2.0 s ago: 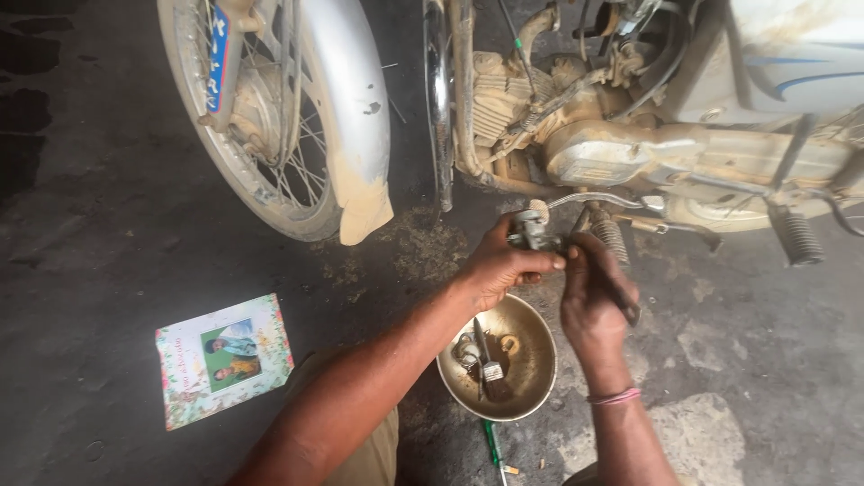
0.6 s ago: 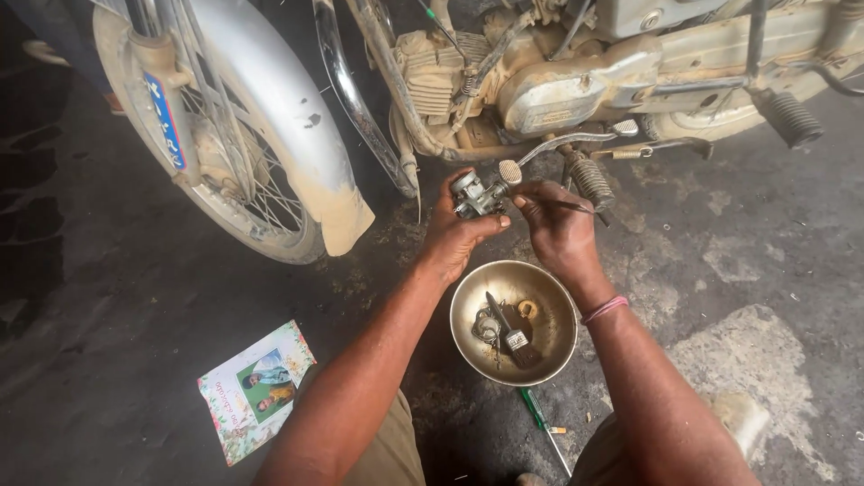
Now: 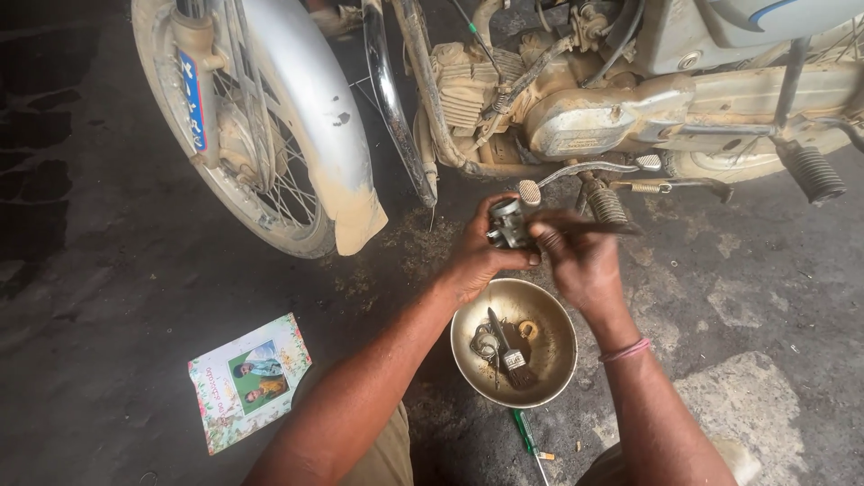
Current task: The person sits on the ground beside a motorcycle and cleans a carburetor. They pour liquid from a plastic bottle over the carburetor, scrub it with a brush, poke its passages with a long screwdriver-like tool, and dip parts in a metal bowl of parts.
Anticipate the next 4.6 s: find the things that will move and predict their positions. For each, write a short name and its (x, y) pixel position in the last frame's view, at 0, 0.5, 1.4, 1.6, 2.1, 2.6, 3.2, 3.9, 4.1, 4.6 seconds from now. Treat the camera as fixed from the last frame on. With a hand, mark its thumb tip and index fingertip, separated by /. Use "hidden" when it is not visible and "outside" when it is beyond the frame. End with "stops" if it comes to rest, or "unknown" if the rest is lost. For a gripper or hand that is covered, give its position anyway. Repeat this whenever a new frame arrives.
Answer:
grey metal carburetor: (510, 225) (514, 229) (513, 228) (513, 227) (509, 223) (501, 239) (501, 236) (504, 243) (504, 244) (513, 236)
flat steel blade with end hole: (586, 227) (592, 215) (568, 222) (571, 217) (635, 201) (579, 261) (562, 262) (565, 259) (566, 257) (646, 251)
left hand: (530, 259)/(515, 195) (534, 266)/(524, 199) (539, 262)/(519, 200) (539, 259)/(519, 200) (522, 247)/(510, 196) (486, 209)/(505, 203) (486, 210)/(503, 206) (479, 200)/(513, 210) (484, 198)/(519, 212) (522, 250)/(503, 182)
right hand: (533, 232)/(530, 223) (534, 235)/(531, 228) (525, 233)/(527, 226) (527, 232)/(527, 230) (568, 218)/(564, 211) (533, 237)/(529, 225) (526, 234)/(518, 226) (514, 252)/(509, 243) (517, 251)/(513, 236) (580, 237)/(574, 231)

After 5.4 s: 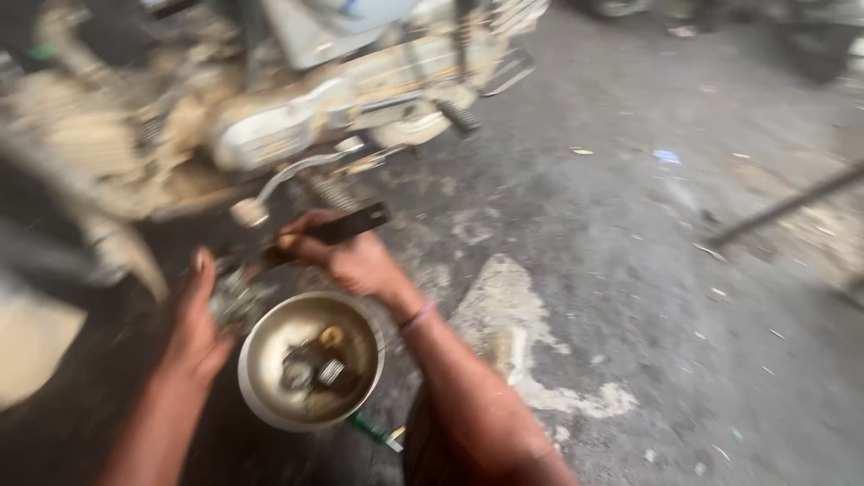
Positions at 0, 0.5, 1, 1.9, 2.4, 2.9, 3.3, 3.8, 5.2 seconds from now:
grey metal carburetor: (235, 294) (259, 273) (262, 278) (248, 295) (227, 255) (222, 260) (239, 291) (239, 304) (255, 319)
flat steel blade with end hole: (328, 234) (346, 231) (338, 246) (324, 268) (319, 232) (318, 232) (342, 272) (335, 298) (351, 296)
left hand: (211, 264)/(237, 261) (202, 265)/(252, 252) (204, 262)/(255, 251) (192, 254)/(279, 262) (195, 210)/(242, 216) (203, 197)/(255, 213) (171, 240)/(265, 257) (182, 260)/(262, 265) (207, 270)/(277, 281)
right hand: (287, 246)/(282, 239) (294, 247)/(292, 233) (277, 254)/(272, 243) (258, 271)/(254, 255) (262, 237)/(251, 220) (272, 235)/(259, 218) (260, 267)/(254, 247) (266, 291)/(258, 275) (281, 291)/(273, 275)

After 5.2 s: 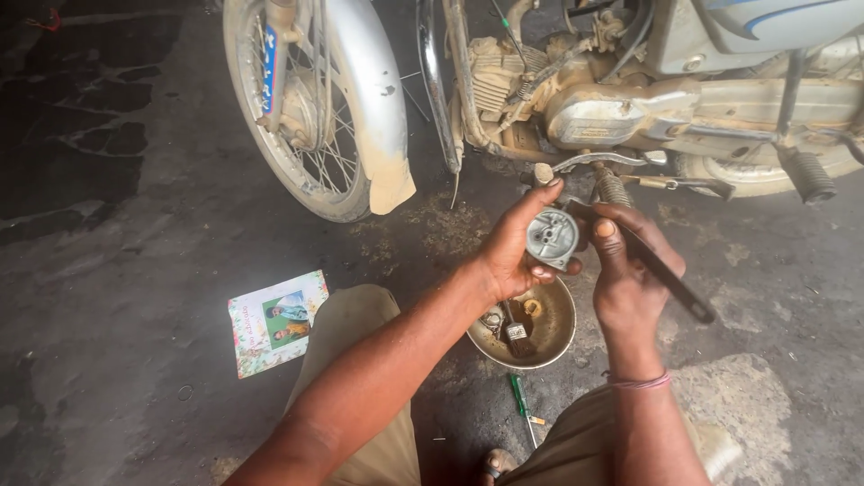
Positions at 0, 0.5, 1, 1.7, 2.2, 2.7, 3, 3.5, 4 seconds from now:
grey metal carburetor: (552, 235) (558, 232) (552, 231) (552, 231) (563, 238) (570, 223) (562, 218) (543, 201) (529, 211)
flat steel blade with end hole: (648, 262) (650, 280) (614, 250) (616, 249) (683, 256) (641, 253) (636, 254) (605, 280) (614, 268)
left hand: (554, 180)/(584, 219) (545, 173)/(575, 211) (556, 179)/(551, 226) (546, 186)/(538, 230) (543, 201)/(555, 226) (550, 208)/(570, 223) (545, 201)/(563, 223) (498, 180)/(559, 192) (502, 197)/(535, 191)
right hand: (597, 224)/(597, 209) (600, 221)/(603, 207) (572, 226)/(578, 212) (581, 234)/(580, 218) (615, 225)/(620, 217) (596, 219)/(595, 210) (591, 224)/(583, 219) (564, 237)/(567, 221) (550, 253)/(556, 233)

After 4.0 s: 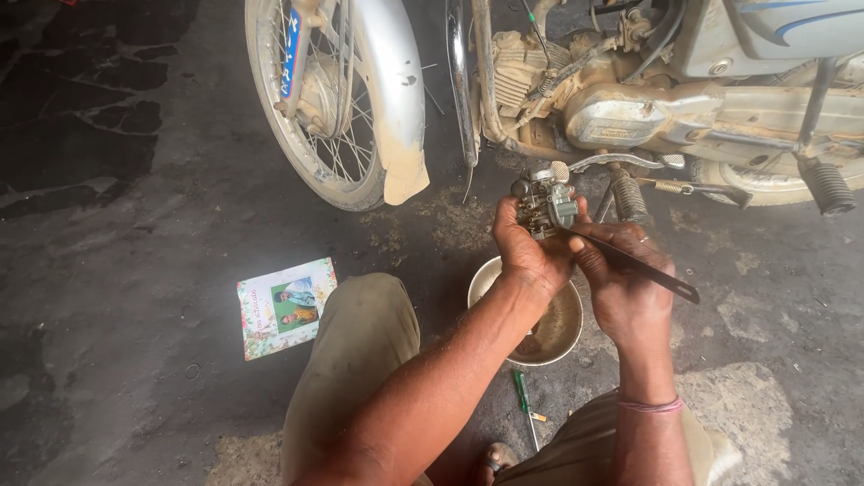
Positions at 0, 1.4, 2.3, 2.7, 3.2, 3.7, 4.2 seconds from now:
grey metal carburetor: (545, 204) (535, 195) (543, 198) (554, 202) (559, 207) (591, 226) (574, 221)
flat steel blade with end hole: (632, 265) (616, 254) (619, 259) (623, 274) (604, 266) (715, 256) (696, 252)
left hand: (519, 188)/(553, 185) (512, 177)/(554, 170) (515, 185)/(541, 182) (522, 189)/(541, 189) (520, 181)/(544, 184) (567, 205)/(584, 214) (600, 263)/(590, 199)
right hand: (567, 247)/(574, 226) (562, 234)/(560, 227) (565, 234)/(568, 222) (566, 245)/(572, 238) (568, 244)/(574, 235) (639, 227)/(648, 217) (617, 235)/(622, 231)

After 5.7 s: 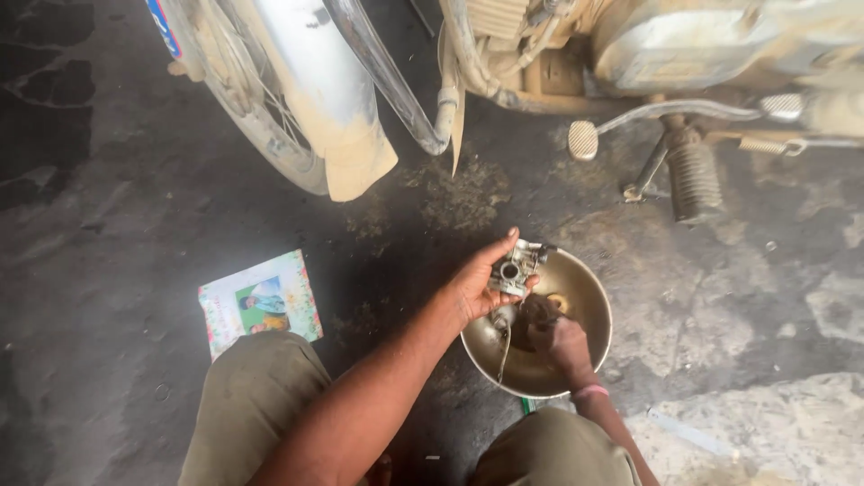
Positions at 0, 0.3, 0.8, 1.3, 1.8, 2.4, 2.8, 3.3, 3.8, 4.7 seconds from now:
grey metal carburetor: (518, 267) (536, 271) (547, 268) (550, 265) (552, 271) (563, 248) (550, 243) (555, 254) (554, 255) (532, 256)
small dark-handled paintbrush: (543, 324) (661, 288) (650, 255) (640, 253) (644, 264) (659, 263) (690, 257) (671, 270) (677, 283) (671, 277)
left hand: (514, 230)/(531, 254) (540, 238)/(546, 247) (552, 236)/(555, 242) (545, 227)/(551, 231) (557, 234)/(556, 240) (540, 211)/(565, 237) (538, 205)/(575, 237) (539, 203)/(579, 245) (543, 208)/(575, 247) (525, 202)/(553, 239)
right hand: (544, 326)/(555, 319) (611, 263)/(598, 259) (610, 228)/(606, 233) (609, 225)/(601, 235) (606, 239)/(598, 238) (620, 230)/(606, 235) (633, 226)/(627, 239) (623, 241)/(618, 245) (619, 244)/(615, 247) (610, 259)/(599, 266)

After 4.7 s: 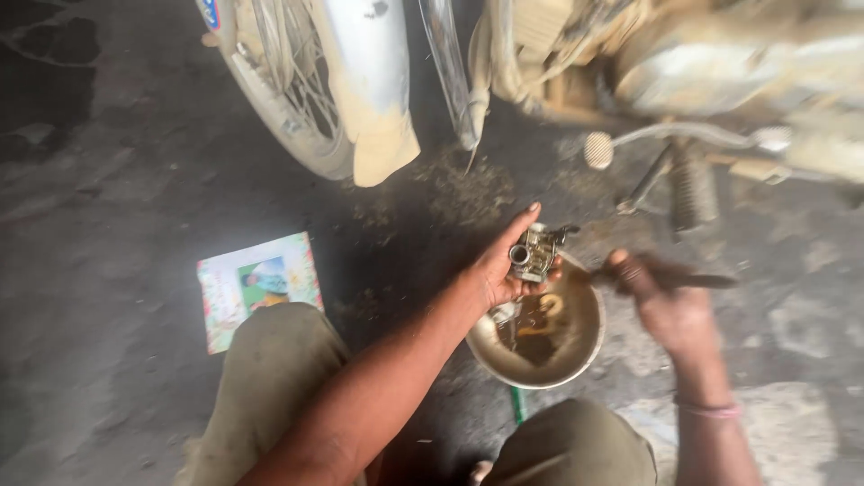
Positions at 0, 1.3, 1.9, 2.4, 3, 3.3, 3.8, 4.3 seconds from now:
grey metal carburetor: (536, 252) (561, 264) (567, 273) (580, 268) (524, 270) (531, 262) (598, 271) (589, 261)
flat steel blade with end hole: hidden (643, 443) (643, 443) (643, 443) (727, 398) (685, 416) (760, 283) (687, 294)
small dark-handled paintbrush: (661, 279) (650, 236) (614, 261) (623, 242) (562, 315) stops
left hand: (536, 200)/(556, 238) (573, 222)/(577, 240) (560, 216)/(575, 241) (565, 225)/(582, 239) (530, 224)/(531, 244) (524, 209)/(531, 241) (610, 213)/(619, 238) (593, 199)/(611, 242)
right hand: (612, 259)/(598, 265) (590, 227)/(588, 233) (573, 231)/(571, 242) (583, 235)/(587, 249) (694, 392)/(698, 399) (665, 414)/(675, 430) (679, 254)/(671, 239) (633, 253)/(631, 243)

